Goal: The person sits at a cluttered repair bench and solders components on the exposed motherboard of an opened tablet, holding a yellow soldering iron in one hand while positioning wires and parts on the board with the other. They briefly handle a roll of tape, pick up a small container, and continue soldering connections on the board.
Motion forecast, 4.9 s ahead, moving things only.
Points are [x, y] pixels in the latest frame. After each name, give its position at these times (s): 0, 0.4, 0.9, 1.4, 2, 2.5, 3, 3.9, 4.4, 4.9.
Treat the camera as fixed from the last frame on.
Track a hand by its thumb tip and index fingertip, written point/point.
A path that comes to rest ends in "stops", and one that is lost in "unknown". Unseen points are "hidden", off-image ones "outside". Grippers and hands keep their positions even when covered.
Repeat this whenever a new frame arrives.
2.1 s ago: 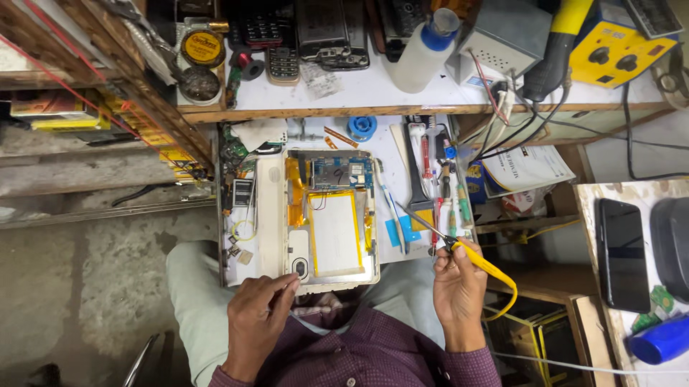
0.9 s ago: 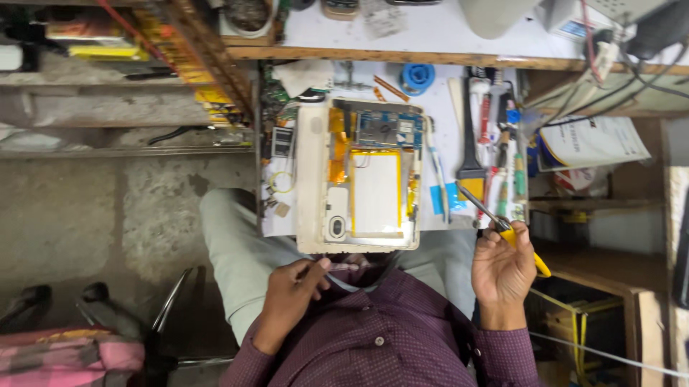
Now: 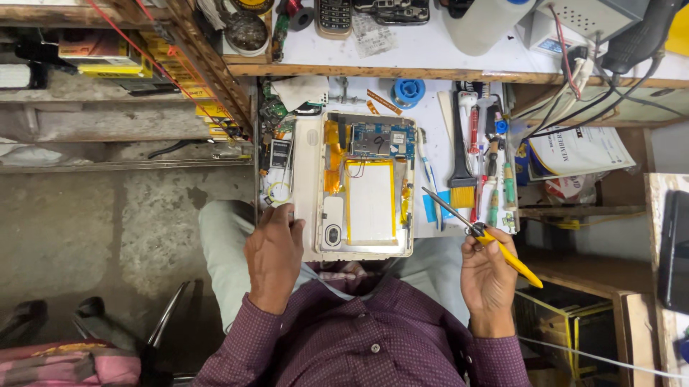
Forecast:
yellow soldering iron: [490, 241] [488, 238] [496, 240] [469, 241] [462, 221] [432, 219] [431, 221] [439, 228] [428, 229] [420, 234]
opened tablet with exposed motherboard: [366, 185] [366, 185] [366, 185] [366, 185] [392, 183] [397, 183] [399, 180] [343, 202] [365, 188] [374, 190]
left hand: [300, 222]/[290, 208] [313, 213]/[309, 200] [302, 225]/[295, 211] [318, 237]/[310, 215] [351, 217]/[326, 189] [353, 203]/[339, 200] [360, 199]/[345, 192] [304, 228]/[294, 215] [330, 208]/[316, 197] [338, 233]/[300, 189]
right hand: [495, 243]/[493, 231] [493, 240]/[491, 229] [499, 240]/[498, 230] [468, 242]/[468, 233] [455, 232]/[458, 207] [413, 226]/[416, 217] [411, 228]/[415, 221] [420, 235]/[424, 228] [408, 240]/[415, 232] [391, 253]/[407, 235]

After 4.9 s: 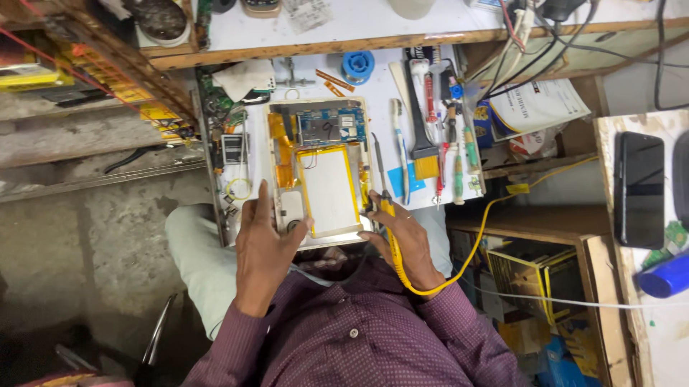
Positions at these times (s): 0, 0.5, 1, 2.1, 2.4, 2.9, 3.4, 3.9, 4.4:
yellow soldering iron: [388, 211] [391, 215] [475, 193] [459, 191] [454, 193] [453, 195] [465, 198] [473, 210] [459, 197]
white-lined tool drawer: [338, 140] [338, 140] [338, 140] [338, 140] [338, 140] [338, 140] [343, 139] [342, 121] [337, 93]
left hand: [306, 223]/[260, 183] [306, 245]/[293, 201] [302, 243]/[291, 204] [303, 242]/[296, 203] [311, 241]/[299, 202] [315, 242]/[298, 200] [295, 242]/[292, 203] [290, 225]/[284, 183] [289, 193]/[279, 154]
right hand: [362, 234]/[374, 214] [382, 228]/[377, 219] [486, 193]/[476, 182] [479, 189]/[468, 183] [469, 191]/[458, 185] [467, 188]/[458, 189] [479, 191]/[474, 193] [485, 204]/[481, 207] [471, 195]/[465, 192]

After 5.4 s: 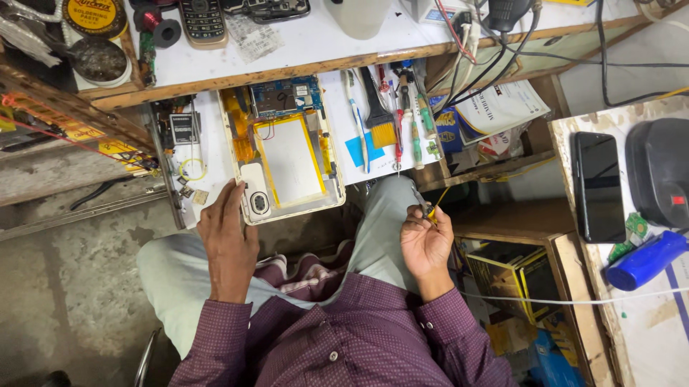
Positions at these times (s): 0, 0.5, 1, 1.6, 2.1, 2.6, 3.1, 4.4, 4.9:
yellow soldering iron: [428, 211] [427, 212] [421, 208] [425, 211] [429, 204] [439, 170] [413, 164] [370, 163] [356, 144]
white-lined tool drawer: [298, 114] [298, 114] [298, 114] [302, 108] [310, 157] [307, 163] stops
left hand: [251, 222]/[240, 184] [250, 224]/[241, 184] [247, 232]/[231, 219] [234, 210]/[247, 214] [244, 255]/[262, 258] [261, 290]/[261, 309] [291, 191]/[281, 181] [296, 185]/[290, 180] [297, 191]/[291, 184]
right hand: [440, 203]/[431, 200] [439, 203]/[430, 201] [430, 208]/[426, 202] [431, 214]/[432, 205] [430, 209]/[434, 196] [438, 172]/[442, 163] [402, 163]/[410, 155] [348, 166]/[351, 159] [332, 157]/[333, 149]

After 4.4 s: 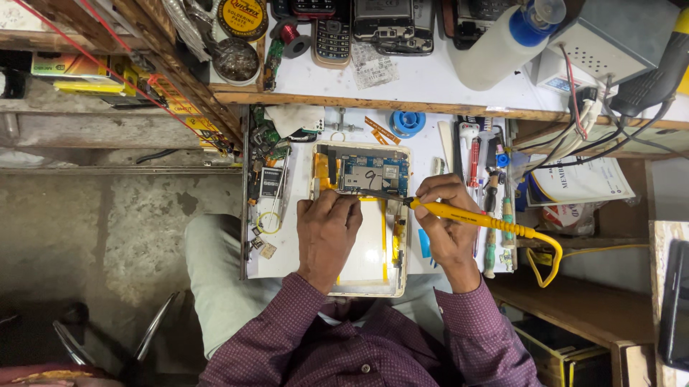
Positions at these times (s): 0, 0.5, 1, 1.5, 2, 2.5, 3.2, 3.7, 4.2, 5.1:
yellow soldering iron: [444, 211] [437, 190] [437, 181] [433, 189] [440, 187] [474, 198] [469, 206] [476, 211] [460, 210] [443, 199]
right hand: [419, 207]/[425, 201] [408, 195]/[412, 188] [409, 187]/[412, 180] [406, 195]/[408, 188] [414, 192]/[419, 186] [451, 196]/[460, 189] [444, 201]/[453, 195] [455, 205]/[464, 200] [435, 206]/[445, 200] [420, 199]/[427, 192]

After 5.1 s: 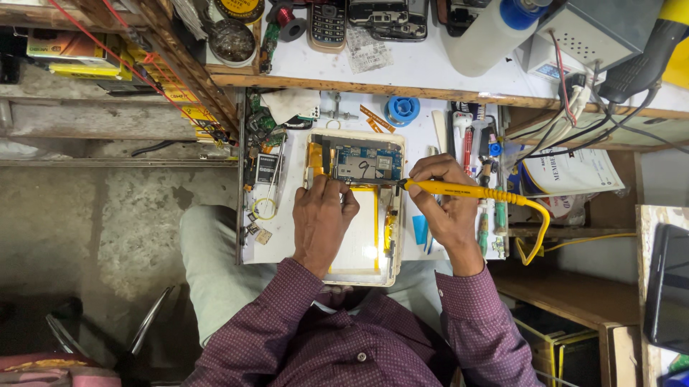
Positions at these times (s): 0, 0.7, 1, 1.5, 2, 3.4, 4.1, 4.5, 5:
yellow soldering iron: [436, 187] [435, 188] [431, 186] [428, 178] [433, 181] [432, 180] [475, 221] [464, 245] [441, 248]
right hand: [413, 187]/[420, 181] [413, 188]/[419, 182] [403, 188]/[410, 179] [399, 180]/[406, 173] [407, 181]/[414, 174] [404, 181]/[410, 174] [455, 212]/[469, 211] [452, 238]/[464, 233] [422, 237]/[432, 233]

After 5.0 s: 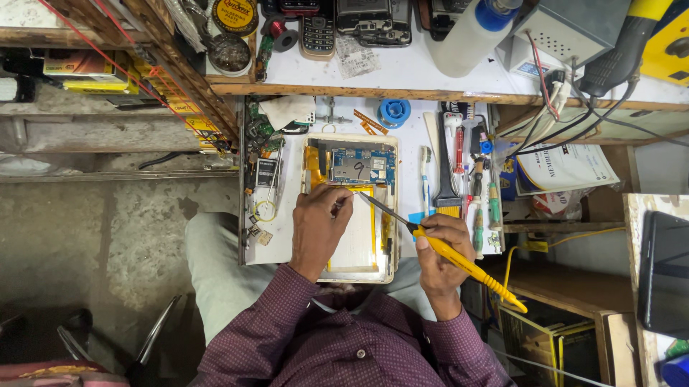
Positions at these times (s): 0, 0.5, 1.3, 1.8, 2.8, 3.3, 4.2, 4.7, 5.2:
yellow soldering iron: [439, 246] [438, 245] [438, 245] [453, 237] [436, 243] [438, 244] [436, 244] [436, 243] [455, 242]
right hand: [420, 237]/[430, 232] [419, 235]/[429, 231] [421, 236]/[430, 231] [439, 229]/[450, 227] [419, 234]/[430, 230] [423, 235]/[434, 230] [422, 236]/[432, 231] [423, 236]/[432, 231] [439, 232]/[451, 229]

